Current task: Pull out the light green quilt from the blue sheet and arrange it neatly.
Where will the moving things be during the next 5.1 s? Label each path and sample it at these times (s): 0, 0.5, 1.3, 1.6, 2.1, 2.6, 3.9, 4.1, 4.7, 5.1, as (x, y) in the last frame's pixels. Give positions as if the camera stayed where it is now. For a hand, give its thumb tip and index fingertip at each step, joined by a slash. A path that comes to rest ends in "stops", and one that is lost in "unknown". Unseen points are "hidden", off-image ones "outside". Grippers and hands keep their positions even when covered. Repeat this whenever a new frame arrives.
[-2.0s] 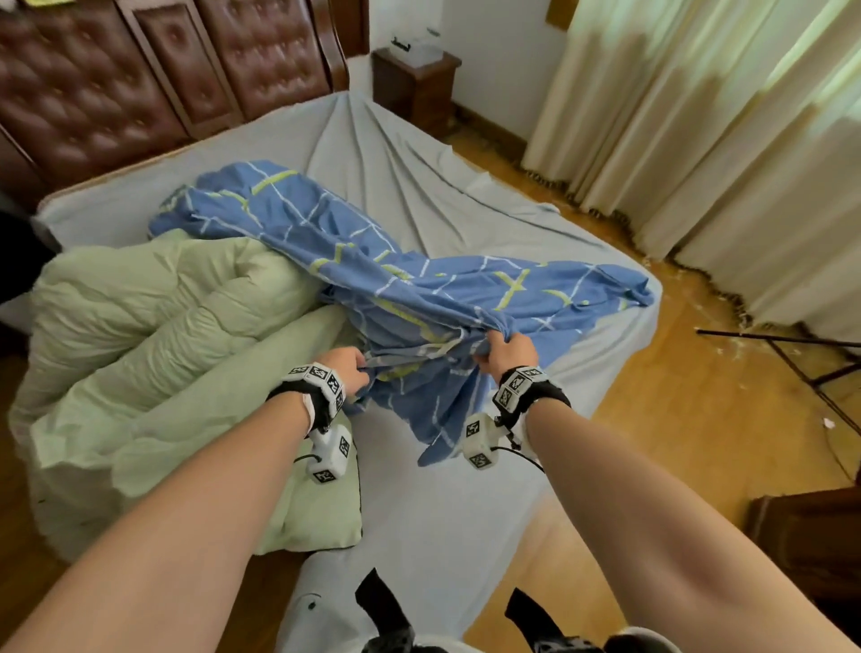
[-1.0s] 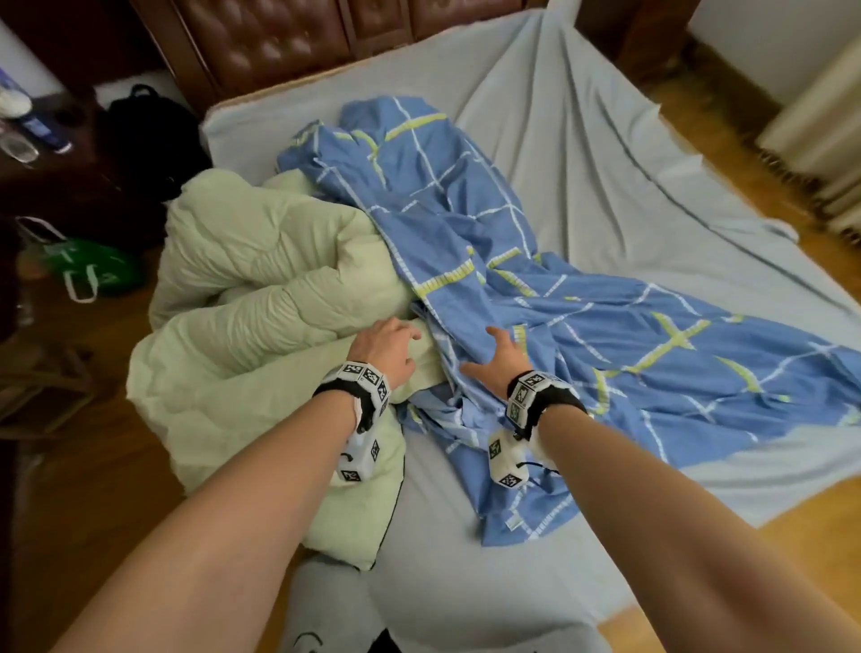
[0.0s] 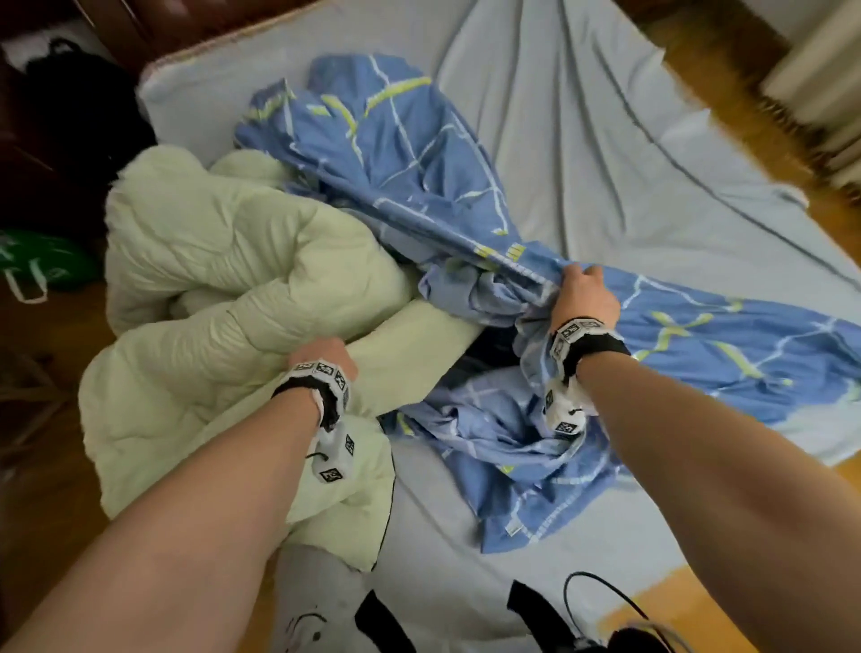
light green quilt: (249, 316) (271, 312) (276, 351) (253, 335) (234, 330) (252, 382) (229, 347) (242, 332) (254, 251) (254, 251)
blue checked sheet: (511, 276) (515, 297) (543, 293) (513, 271) (513, 271) (513, 271) (513, 271) (513, 271) (458, 224) (457, 230)
left hand: (339, 360)/(336, 358) (449, 379)/(423, 346) (476, 410)/(452, 401) (310, 365)/(295, 315) (275, 361)/(264, 350) (362, 453)/(335, 455) (340, 416)/(345, 397) (336, 343)/(338, 332) (377, 240)/(365, 264) (391, 233)/(394, 238)
right hand: (577, 293)/(570, 275) (482, 376)/(511, 330) (513, 360)/(537, 346) (401, 376)/(423, 363) (313, 375)/(340, 334) (392, 386)/(373, 364) (366, 405)/(391, 364) (383, 433)/(402, 407) (415, 275)/(437, 207) (418, 294)/(436, 270)

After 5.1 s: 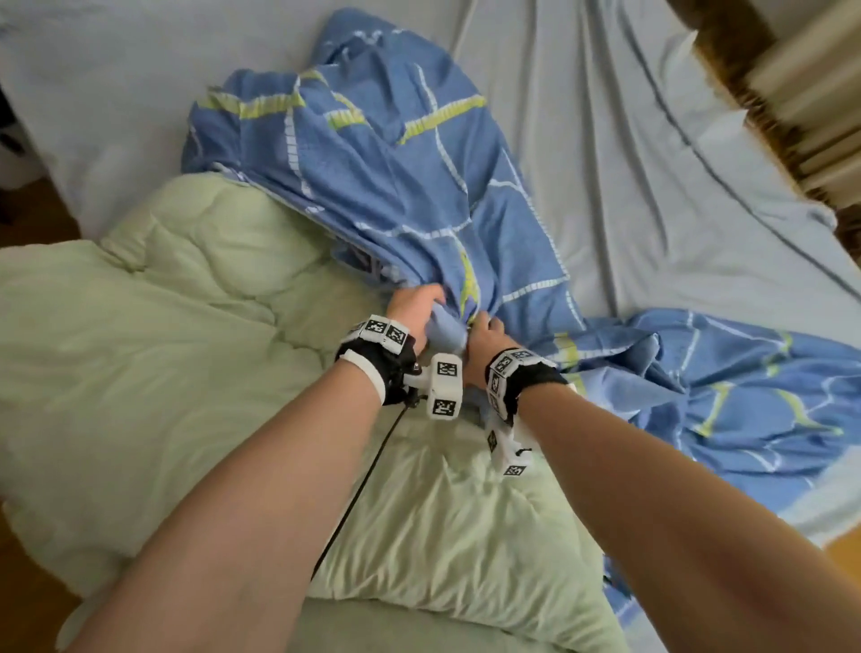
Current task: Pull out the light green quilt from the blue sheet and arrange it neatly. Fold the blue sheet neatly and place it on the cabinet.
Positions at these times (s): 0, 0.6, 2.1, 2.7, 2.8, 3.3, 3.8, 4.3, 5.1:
light green quilt: (269, 390) (277, 406) (311, 427) (311, 427) (311, 427) (311, 427) (205, 476) (159, 587) outside
blue checked sheet: (491, 263) (393, 94) stops
left hand: (423, 285)/(426, 291) (424, 345)/(411, 338) unknown
right hand: (456, 365)/(476, 327) (470, 380)/(487, 344) unknown

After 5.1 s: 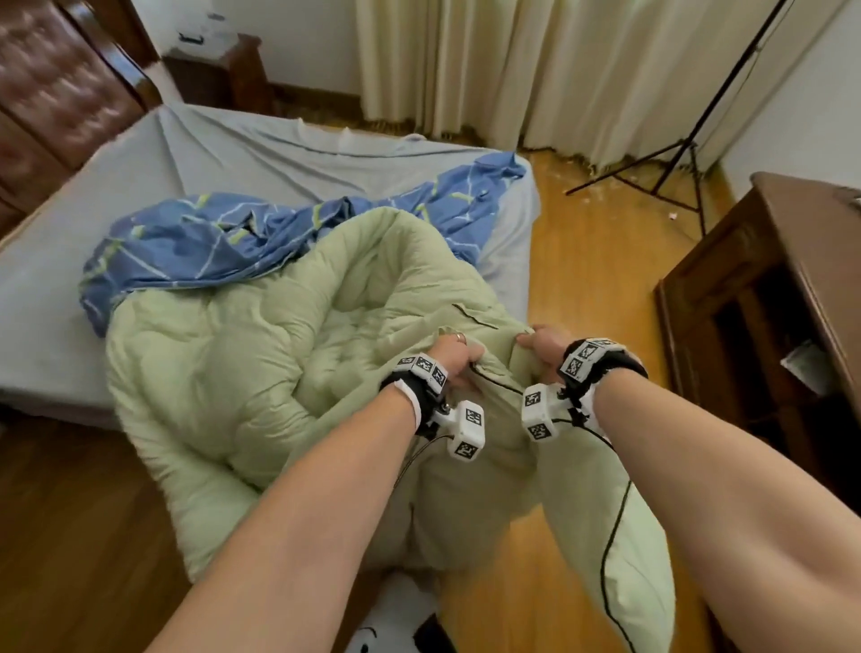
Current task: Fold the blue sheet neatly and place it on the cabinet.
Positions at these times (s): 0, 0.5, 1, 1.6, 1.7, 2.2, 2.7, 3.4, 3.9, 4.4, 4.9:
light green quilt: (363, 377) (431, 281) (394, 290) stops
blue checked sheet: (276, 236) (276, 236) (276, 236) (276, 236) (276, 236) (276, 236) (276, 236) (276, 236) (276, 236) (276, 236) (204, 230)
left hand: (477, 356)/(474, 357) (559, 85)/(549, 103) (558, 207)/(546, 213) (516, 226)/(523, 228) (477, 272)/(484, 274) (191, 561)/(203, 555) outside outside (30, 187)/(40, 185) (37, 222)/(48, 223) (142, 250)/(142, 267)
right hand: (514, 340)/(520, 337) (583, 78)/(582, 81) (565, 201)/(568, 211) (534, 207)/(539, 206) (498, 240)/(499, 235) (240, 481)/(256, 457) (71, 365)/(95, 354) (55, 232)/(92, 225) (94, 221)/(138, 221) (61, 234)/(102, 223) (187, 286)/(207, 284)

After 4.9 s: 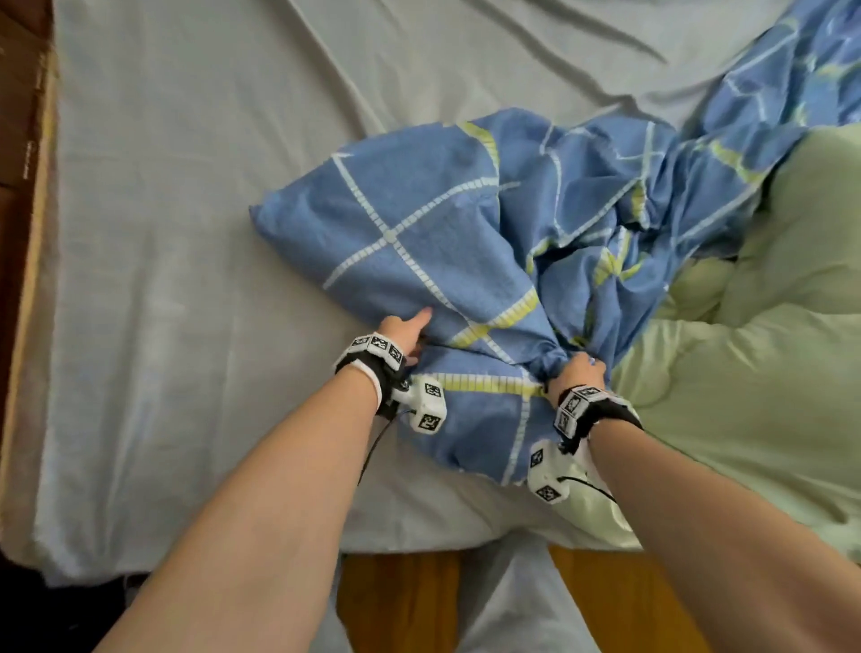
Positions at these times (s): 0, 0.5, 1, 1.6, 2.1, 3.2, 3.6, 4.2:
light green quilt: (767, 350) (767, 350) (767, 350) (661, 372) outside (820, 387) stops
blue checked sheet: (552, 256) (540, 239) (462, 258) (467, 291) (585, 277) (543, 288) (509, 300) (490, 345)
left hand: (432, 309)/(421, 332) (329, 262)/(336, 278) (141, 314)/(164, 337) (466, 467)/(390, 392) (595, 411)/(586, 375) (295, 463)/(314, 446) (243, 408)/(257, 374) (358, 429)/(343, 413)
right hand: (559, 381)/(580, 368) (519, 346)/(528, 323) (352, 291)/(358, 226) (484, 446)/(476, 420) outside (371, 441)/(442, 425) (348, 417)/(408, 405) (574, 526)/(607, 536)

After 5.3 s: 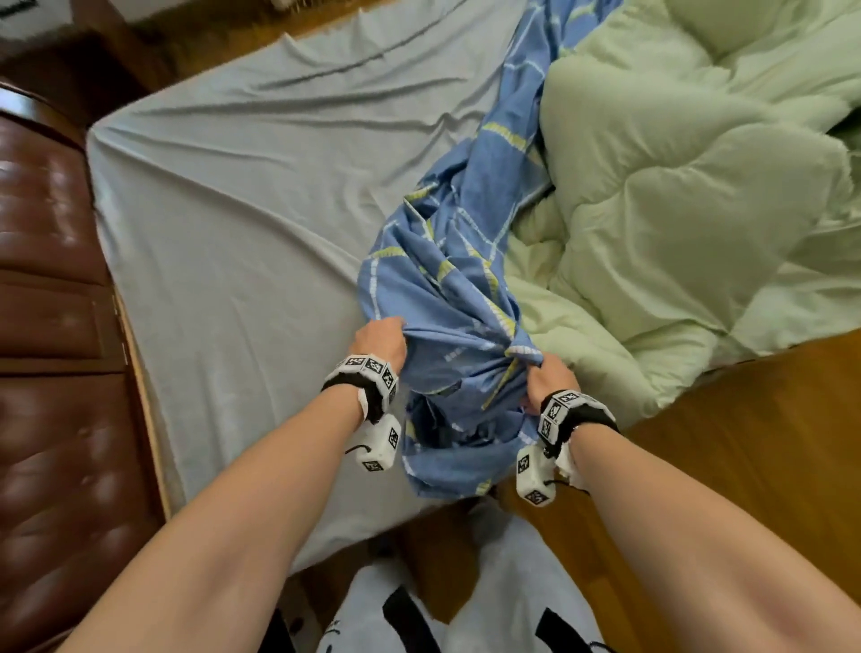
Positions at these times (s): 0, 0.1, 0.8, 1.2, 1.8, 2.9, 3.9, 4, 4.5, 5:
light green quilt: (693, 202) (693, 202) (693, 202) (693, 202) (693, 202) (693, 202) (693, 202) (693, 202) (622, 246) (711, 186)
blue checked sheet: (451, 276) (448, 277) (299, 299) (113, 348) (225, 341) (73, 444) (280, 344) (280, 344) (316, 313) (270, 331)
left hand: (390, 335)/(396, 334) (359, 325)/(364, 325) outside outside outside outside (365, 443)/(326, 398) (384, 448)/(341, 403) (317, 419)/(315, 412) (313, 407)/(317, 400)
right hand: (532, 364)/(519, 363) (507, 363)/(497, 360) (87, 463)/(105, 373) outside outside outside (387, 456)/(408, 399) (388, 457)/(403, 385) (456, 370)/(440, 356) (640, 318)/(637, 308)

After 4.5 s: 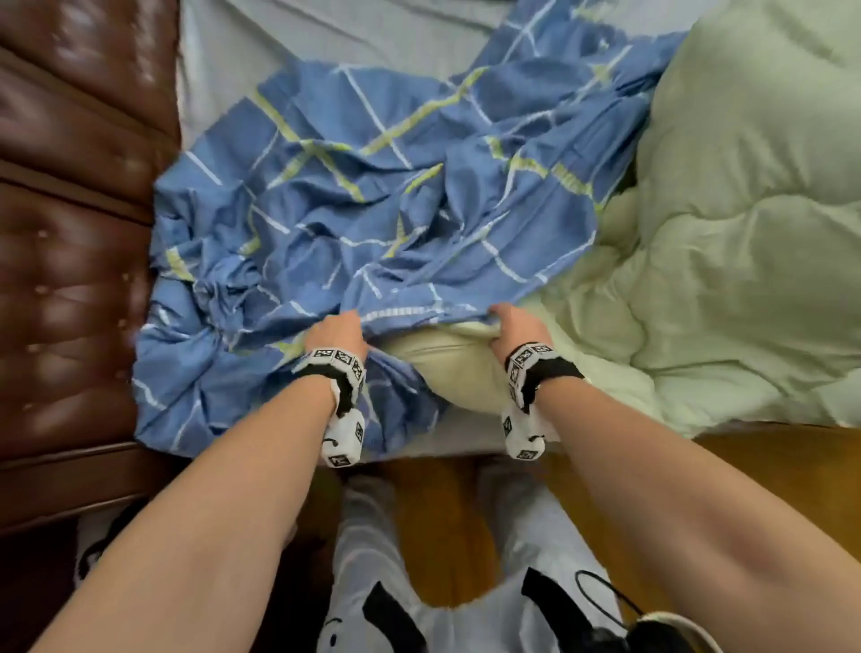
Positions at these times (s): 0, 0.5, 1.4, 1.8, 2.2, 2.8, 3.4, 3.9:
light green quilt: (733, 256) hidden hidden hidden outside outside outside outside
blue checked sheet: (377, 229) (328, 232) (402, 418) stops
left hand: (349, 338)/(349, 331) (351, 325)/(356, 320) (596, 339)/(596, 341) (712, 388)/(648, 306) (743, 322)/(622, 306) outside outside (805, 291)/(764, 229)
right hand: (505, 335)/(492, 314) (759, 347)/(756, 334) (759, 365)/(783, 303) (817, 261)/(784, 286) outside outside outside (849, 350)/outside

